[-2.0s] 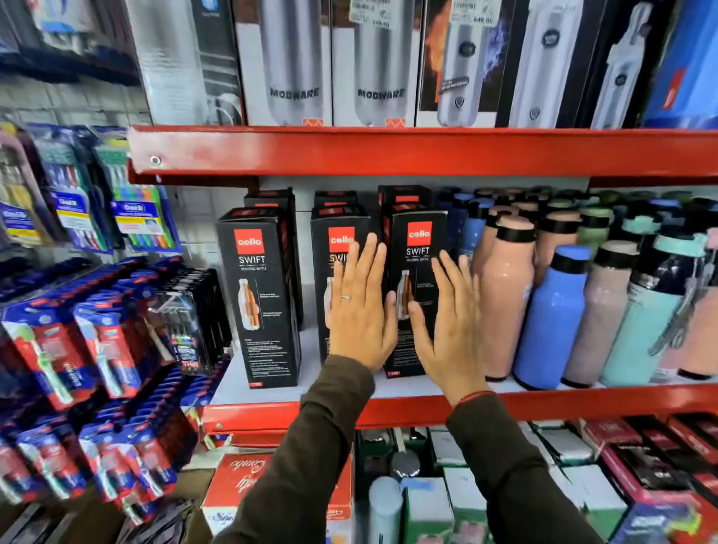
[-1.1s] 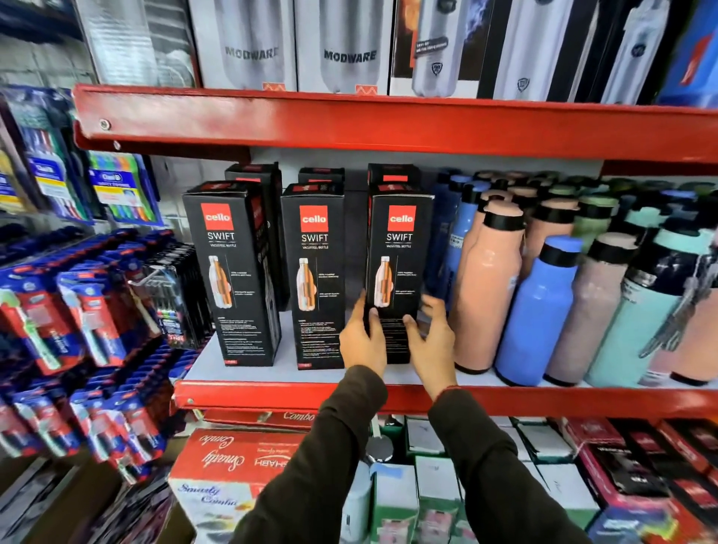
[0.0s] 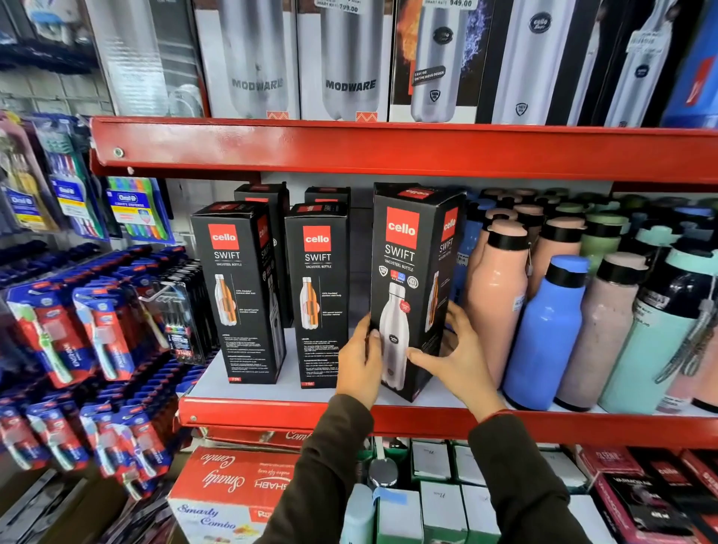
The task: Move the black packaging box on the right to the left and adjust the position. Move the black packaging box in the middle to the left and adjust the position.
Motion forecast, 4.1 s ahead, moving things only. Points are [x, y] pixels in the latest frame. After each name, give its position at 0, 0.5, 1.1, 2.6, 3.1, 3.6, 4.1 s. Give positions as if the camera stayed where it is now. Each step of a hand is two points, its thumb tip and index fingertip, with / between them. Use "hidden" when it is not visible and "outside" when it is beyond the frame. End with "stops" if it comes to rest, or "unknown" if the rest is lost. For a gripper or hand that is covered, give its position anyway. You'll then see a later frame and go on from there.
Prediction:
left hand: [373, 333]/[369, 313] [375, 342]/[373, 319] [376, 342]/[373, 317] [290, 337]/[302, 325] [284, 338]/[287, 314] [292, 344]/[291, 316] [298, 348]/[296, 321]
right hand: [406, 354]/[433, 299] [412, 346]/[422, 302] [416, 342]/[425, 302] [316, 356]/[339, 322] [306, 355]/[340, 310] [327, 351]/[347, 305] [341, 350]/[351, 309]

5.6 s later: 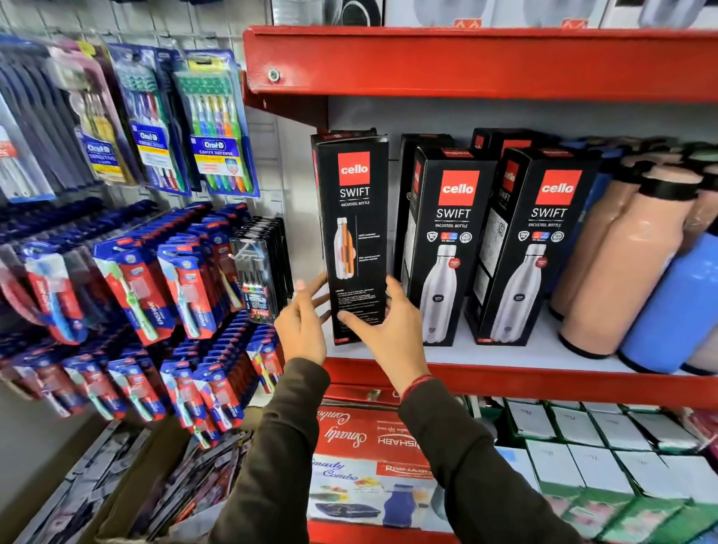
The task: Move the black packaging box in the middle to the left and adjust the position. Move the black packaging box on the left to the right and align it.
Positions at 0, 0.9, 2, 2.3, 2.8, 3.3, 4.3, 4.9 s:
black Cello Swift bottle box: [447, 249] [447, 249] [447, 249] [447, 249] [447, 249] [446, 250] [443, 263] [449, 262]
black Cello Swift bottle box: [355, 239] [336, 242] [347, 256] stops
left hand: [302, 283]/[327, 277] [316, 296]/[321, 280] [327, 307]/[325, 292] [324, 319]/[322, 303] [325, 330]/[314, 307] [419, 304]/[400, 287] [411, 322]/[400, 309] [456, 345]/[451, 317]
right hand: [341, 312]/[371, 274] [348, 307]/[379, 258] [368, 305]/[378, 274] [369, 316]/[378, 286] [414, 318]/[418, 289] [466, 300]/[474, 281] [465, 327]/[464, 313] [515, 329]/[522, 311]

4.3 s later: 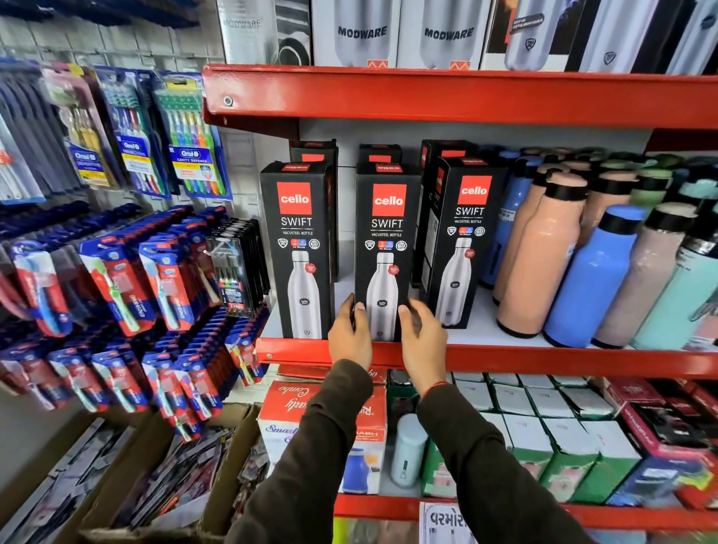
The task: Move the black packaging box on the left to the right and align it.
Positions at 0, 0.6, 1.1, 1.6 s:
left hand: [358, 305]/[352, 296] [390, 321]/[386, 297] [440, 286]/[425, 277] [440, 294]/[430, 286]
right hand: [403, 309]/[406, 297] [443, 309]/[451, 294] [471, 287]/[475, 276] [476, 295]/[480, 284]

